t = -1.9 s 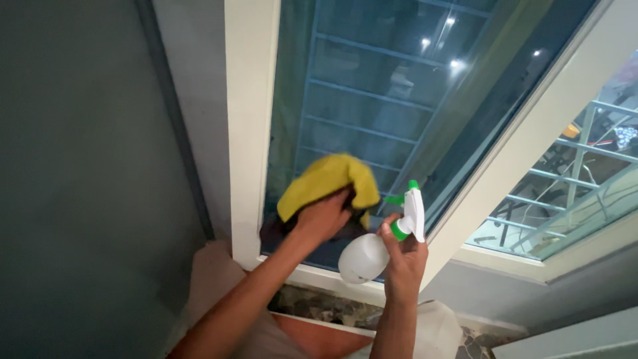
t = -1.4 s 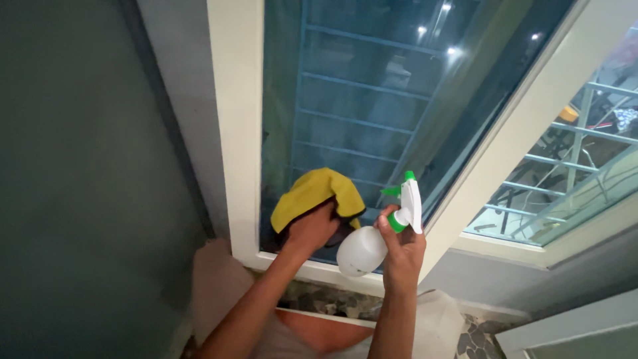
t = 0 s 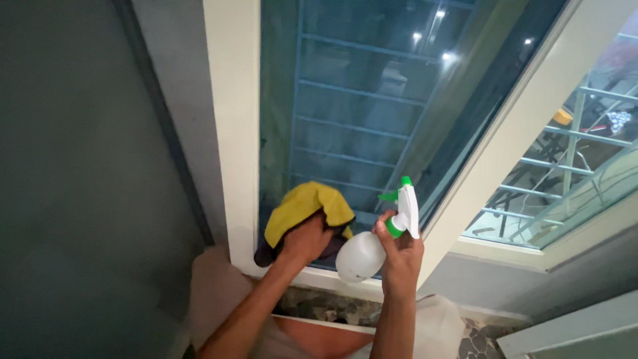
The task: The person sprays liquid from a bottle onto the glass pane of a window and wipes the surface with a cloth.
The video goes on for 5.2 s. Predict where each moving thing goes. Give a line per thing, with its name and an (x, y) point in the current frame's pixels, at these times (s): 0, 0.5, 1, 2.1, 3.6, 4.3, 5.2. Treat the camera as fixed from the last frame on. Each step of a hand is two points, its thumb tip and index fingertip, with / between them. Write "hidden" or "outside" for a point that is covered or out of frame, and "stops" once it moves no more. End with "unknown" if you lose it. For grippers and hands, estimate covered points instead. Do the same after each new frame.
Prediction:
yellow and black cloth: (306, 213) (315, 198) (327, 159) (329, 212) (352, 186) (392, 168) (399, 187)
white spray bottle with green nozzle: (377, 240) (377, 242) (378, 243) (365, 251) (342, 213) (318, 247) (315, 250)
left hand: (334, 224)/(327, 198) (342, 212)/(338, 190) (355, 175)/(348, 146) (329, 204)/(329, 193) (347, 231)/(327, 187) (328, 222)/(320, 198) (329, 221)/(334, 214)
right hand: (379, 226)/(389, 211) (379, 225)/(387, 215) (383, 228)/(395, 209) (371, 233)/(374, 207) (344, 200)/(348, 197) (369, 160)/(408, 150) (384, 201)/(401, 175)

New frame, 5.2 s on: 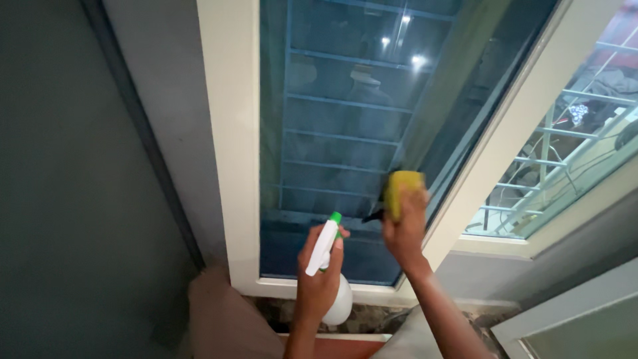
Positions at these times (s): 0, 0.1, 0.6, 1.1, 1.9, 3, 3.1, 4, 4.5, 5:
yellow and black cloth: (402, 194) (430, 183) (427, 182) (378, 192) (428, 147) (428, 141) (405, 121) (330, 162) (348, 132) (417, 122)
white spray bottle with green nozzle: (330, 272) (332, 276) (334, 273) (327, 271) (324, 272) (319, 270) (319, 268) stops
left hand: (341, 240)/(344, 232) (344, 242)/(347, 235) (349, 241)/(346, 234) (341, 240)/(339, 235) (336, 243)/(338, 236) (330, 241)/(332, 234) (332, 240)/(334, 235) (330, 240)/(330, 234) stops
right hand: (388, 210)/(404, 183) (408, 194)/(441, 178) (403, 190)/(439, 180) (364, 213)/(377, 184) (391, 161)/(434, 142) (400, 159)/(430, 135) (379, 145)/(407, 116) (327, 191)/(323, 154) (333, 162)/(344, 122) (384, 141)/(419, 115)

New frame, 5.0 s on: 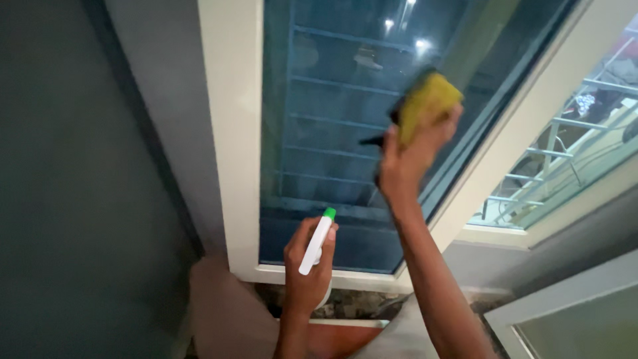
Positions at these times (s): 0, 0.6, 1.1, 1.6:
yellow and black cloth: (427, 108) (395, 105) (400, 183) (330, 108)
white spray bottle with green nozzle: (317, 260) (311, 258) (298, 256) (292, 257)
left hand: (331, 230)/(330, 222) (323, 227)/(322, 218) (308, 222)/(305, 219) (299, 222)/(292, 217)
right hand: (391, 127)/(429, 100) (367, 133)/(395, 98) (381, 198)/(401, 172) (314, 138)/(322, 95)

